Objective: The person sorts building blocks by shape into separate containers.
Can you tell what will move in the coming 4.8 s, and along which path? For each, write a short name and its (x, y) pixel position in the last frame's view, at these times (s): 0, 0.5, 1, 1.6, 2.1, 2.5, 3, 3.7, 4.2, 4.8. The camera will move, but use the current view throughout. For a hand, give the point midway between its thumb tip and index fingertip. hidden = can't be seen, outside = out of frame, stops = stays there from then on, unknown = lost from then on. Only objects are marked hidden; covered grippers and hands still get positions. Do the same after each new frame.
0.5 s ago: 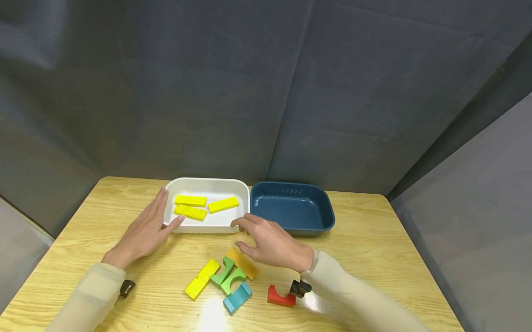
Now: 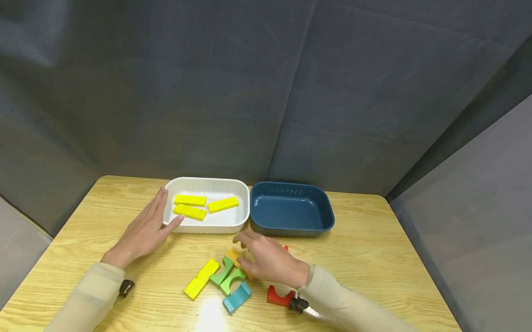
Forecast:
orange rectangular block: (239, 261) (239, 259) (239, 259) (241, 260) (241, 261) (243, 261) (245, 261) (248, 259) (247, 250) (241, 230)
right hand: (244, 249) (244, 251) (244, 255) (245, 258) (244, 258) (247, 258) (250, 258) (253, 255) (251, 247) (245, 229)

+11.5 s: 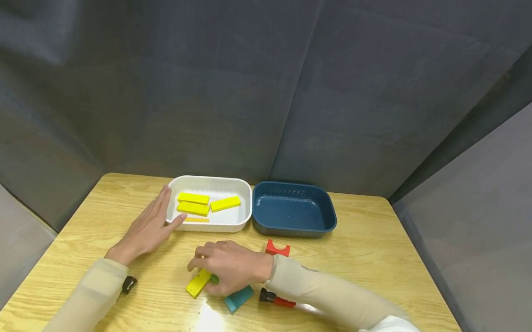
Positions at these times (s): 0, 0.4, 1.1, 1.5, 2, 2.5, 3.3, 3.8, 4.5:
yellow rectangular block: (203, 279) (202, 280) (202, 280) (201, 281) (201, 280) (199, 278) (196, 272) (201, 265) (210, 247)
right hand: (208, 277) (208, 279) (210, 279) (209, 280) (209, 278) (205, 275) (202, 269) (206, 264) (216, 246)

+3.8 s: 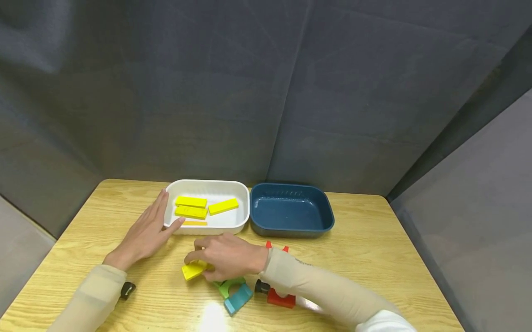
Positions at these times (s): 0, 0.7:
yellow rectangular block: (199, 267) (209, 249)
right hand: (205, 266) (214, 249)

